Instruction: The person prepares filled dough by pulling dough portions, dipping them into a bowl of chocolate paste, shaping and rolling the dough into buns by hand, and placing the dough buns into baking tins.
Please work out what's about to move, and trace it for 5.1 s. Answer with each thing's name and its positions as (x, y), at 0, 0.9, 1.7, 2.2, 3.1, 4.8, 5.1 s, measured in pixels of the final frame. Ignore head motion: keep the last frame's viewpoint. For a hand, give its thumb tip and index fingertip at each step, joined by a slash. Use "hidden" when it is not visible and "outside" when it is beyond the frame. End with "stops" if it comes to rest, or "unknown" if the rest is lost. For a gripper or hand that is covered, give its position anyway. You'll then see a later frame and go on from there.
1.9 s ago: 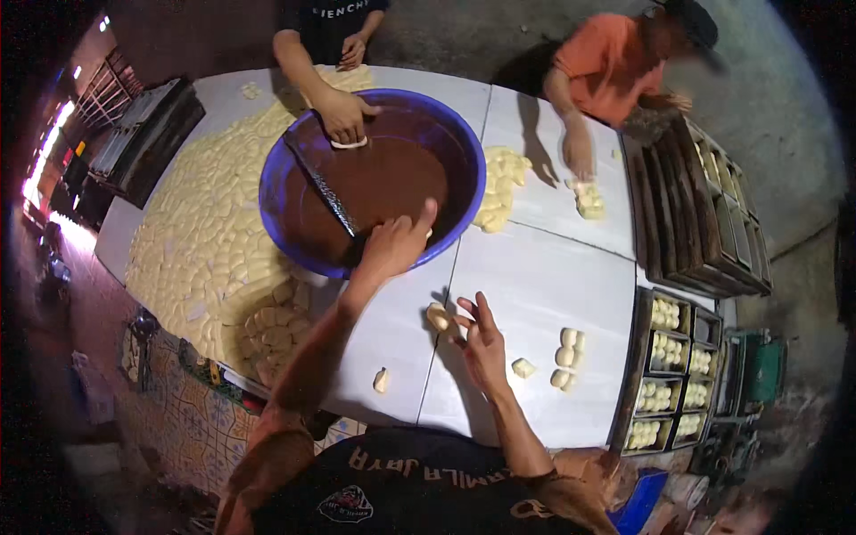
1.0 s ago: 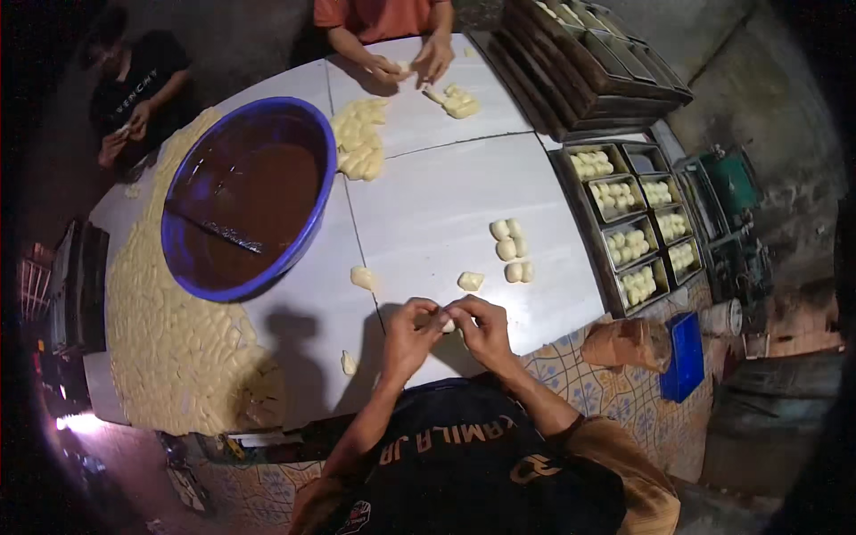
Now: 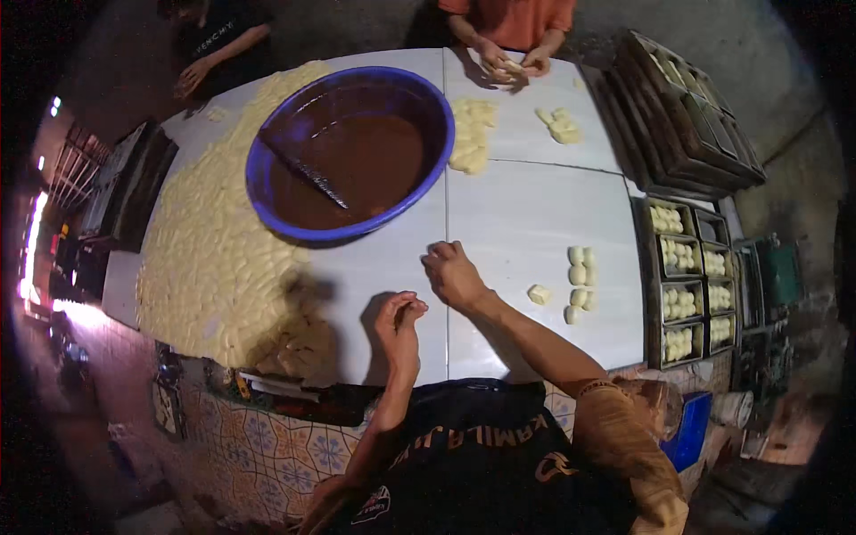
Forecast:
pale dough portion: (432, 257) (434, 203) (455, 256) (502, 318) (583, 318) hidden hidden
bunch of dough buns: (582, 276) (582, 276) (582, 276) (582, 276) (576, 283) (716, 242) (687, 221)
left hand: (416, 302)/(414, 296) (377, 181)/(437, 184) (459, 269)/(452, 238) (500, 304)/(495, 305) (569, 301)/(557, 290) (588, 302)/(587, 277) (570, 319)/(567, 285)
right hand: (436, 268)/(426, 256) (489, 272)/(471, 219) (467, 276)/(463, 252) (507, 306)/(506, 291) (585, 328)/(593, 311) (718, 227)/(719, 228) (692, 218)/(701, 215)

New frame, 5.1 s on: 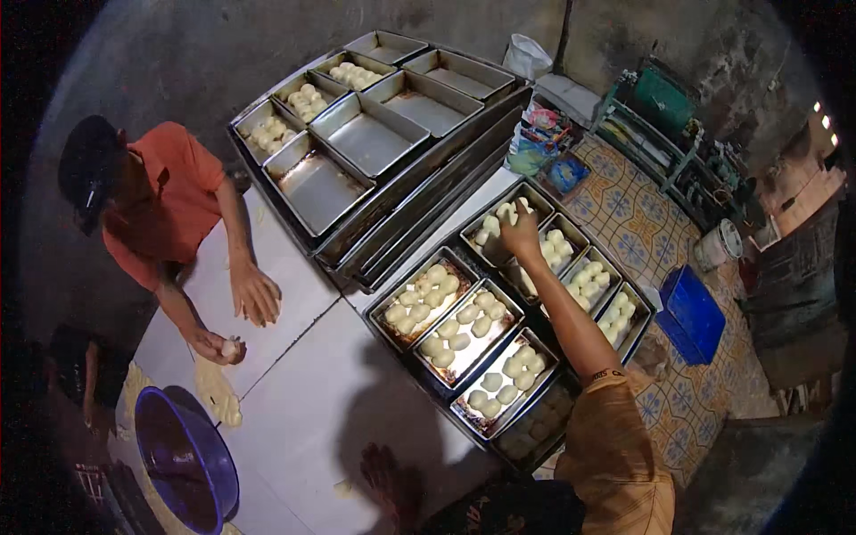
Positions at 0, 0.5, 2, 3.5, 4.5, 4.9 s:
pale dough portion: hidden hidden hidden outside (286, 499) (286, 499)
stretchy dough piece: hidden hidden hidden hidden outside (379, 529)
left hand: (413, 465)/(383, 445) (424, 460)/(388, 440) outside outside outside outside
right hand: (501, 219)/(514, 196) (510, 229)/(510, 212) outside outside outside outside

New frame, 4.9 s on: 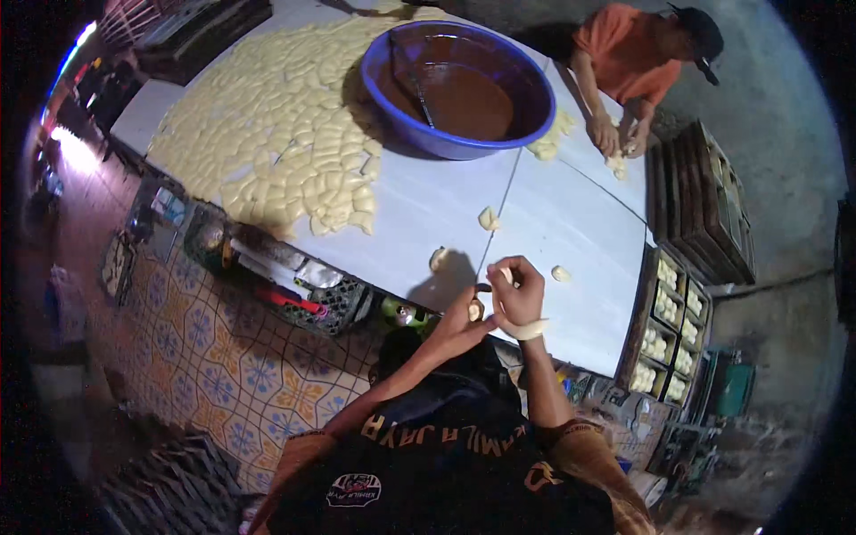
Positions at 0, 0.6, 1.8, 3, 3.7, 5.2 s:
pale dough portion: (475, 310) (408, 279) (478, 311) (490, 282) (546, 156) (559, 268)
stretchy dough piece: (522, 325) (549, 259) (520, 214) stops
left hand: (501, 313)/(490, 298) (400, 262)/(403, 267) (475, 293)/(482, 269) (480, 282)/(480, 267) (530, 109)/(547, 142) (563, 273)/(564, 260)
right hand: (491, 267)/(495, 268) (604, 243)/(603, 241) (483, 305)/(481, 283) (499, 284)/(494, 266) (578, 237)/(552, 202) (575, 255)/(570, 252)

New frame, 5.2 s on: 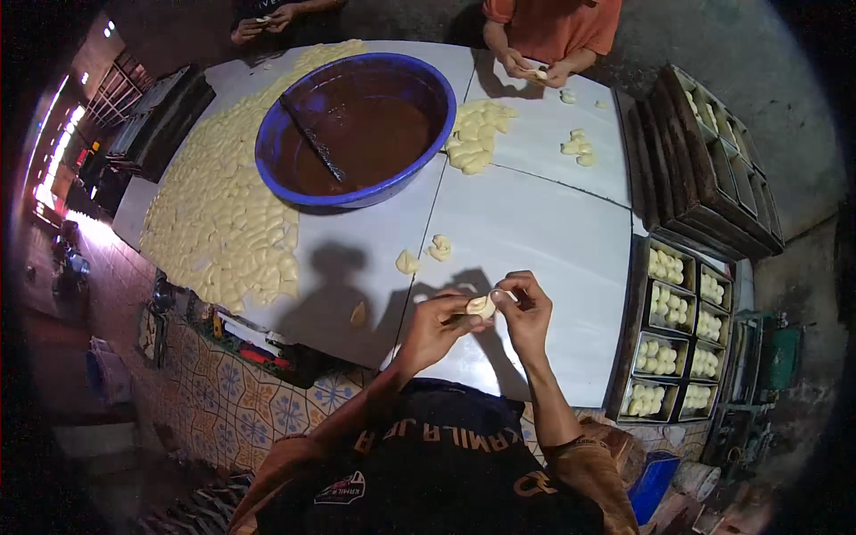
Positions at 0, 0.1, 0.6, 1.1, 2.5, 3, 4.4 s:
pale dough portion: (480, 308) (476, 309) (472, 323) (494, 256) stops
pale dough piece: (456, 313) (456, 313) (456, 313) (456, 313) (391, 172) (451, 270) (485, 294)
left hand: (479, 316)/(483, 298) (476, 314)/(481, 302) (474, 317)/(469, 292) (386, 301)/(386, 289) (400, 140)/(391, 180) (448, 273)/(442, 254) (461, 327)/(446, 279)
right hand: (495, 291)/(491, 286) (484, 301)/(483, 294) (473, 310)/(469, 298) (481, 292)/(481, 276) (476, 268)/(484, 234) (468, 268)/(458, 265) (484, 291)/(479, 272)

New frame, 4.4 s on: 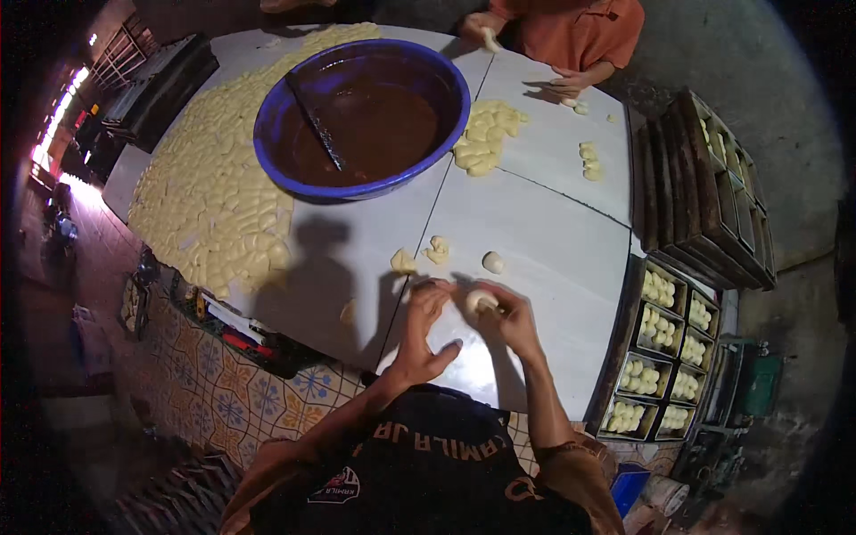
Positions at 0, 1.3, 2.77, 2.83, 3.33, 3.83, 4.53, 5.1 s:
pale dough piece: (480, 302) (504, 252) stops
pale dough piece: hidden (308, 350) (375, 185) (387, 180) (411, 254) (426, 307) (441, 341) (470, 314)
left hand: (454, 336)/(445, 286) (276, 344)/(296, 337) (409, 131)/(393, 173) (412, 132)/(396, 174) (413, 261)/(416, 247) (420, 314)/(428, 299) (439, 338)/(438, 321) (361, 287)/(360, 283)
right hand: (480, 299)/(477, 279) (298, 357)/(289, 344) (451, 278)/(452, 243) (456, 275)/(456, 244) (429, 264)/(424, 253) (435, 317)/(434, 297) (445, 326)/(449, 301) (467, 275)/(459, 258)

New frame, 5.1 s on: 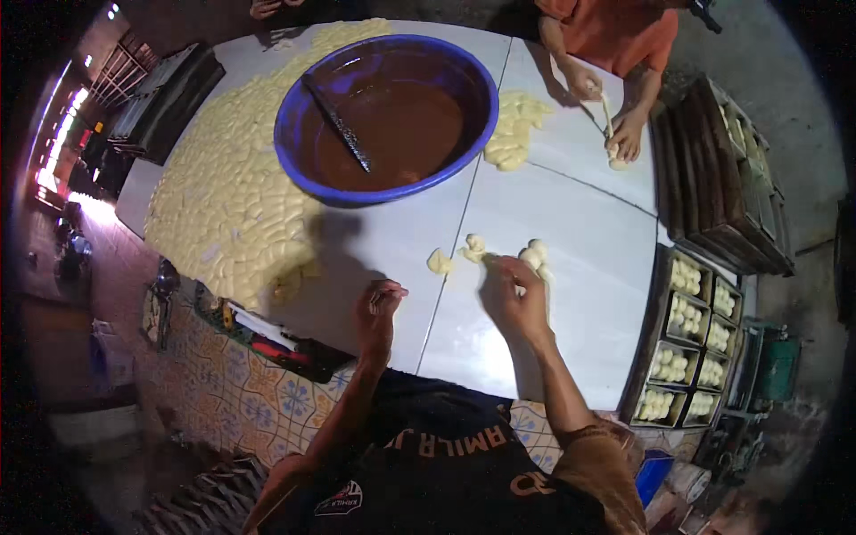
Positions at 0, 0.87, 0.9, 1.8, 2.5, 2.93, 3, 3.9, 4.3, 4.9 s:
pale dough portion: (439, 262) (460, 310) (467, 305) (453, 252) (484, 319) (488, 328) (497, 329) (540, 281) (555, 262) (555, 262)
stretchy dough piece: (473, 247) (473, 247) (473, 247) (473, 247) (473, 247) (473, 247) (473, 247) (473, 247) (440, 275) (496, 280)
pale dough piece: (508, 313) (545, 272) stops
left hand: (400, 293)/(399, 289) (430, 291)/(459, 292) (420, 281)/(462, 283) (446, 228)/(454, 225) (479, 325)/(489, 309) (492, 311)/(491, 312) (498, 314)/(492, 311) (426, 291)/(427, 281) (434, 291)/(433, 278) (422, 249)/(488, 258)
right hand: (505, 274)/(495, 258) (447, 307)/(443, 270) (444, 311)/(446, 265) (471, 246)/(460, 243) (498, 315)/(493, 307) (500, 319)/(497, 311) (505, 315)/(501, 310) (528, 253)/(534, 227) (442, 279)/(443, 257) (480, 305)/(488, 234)

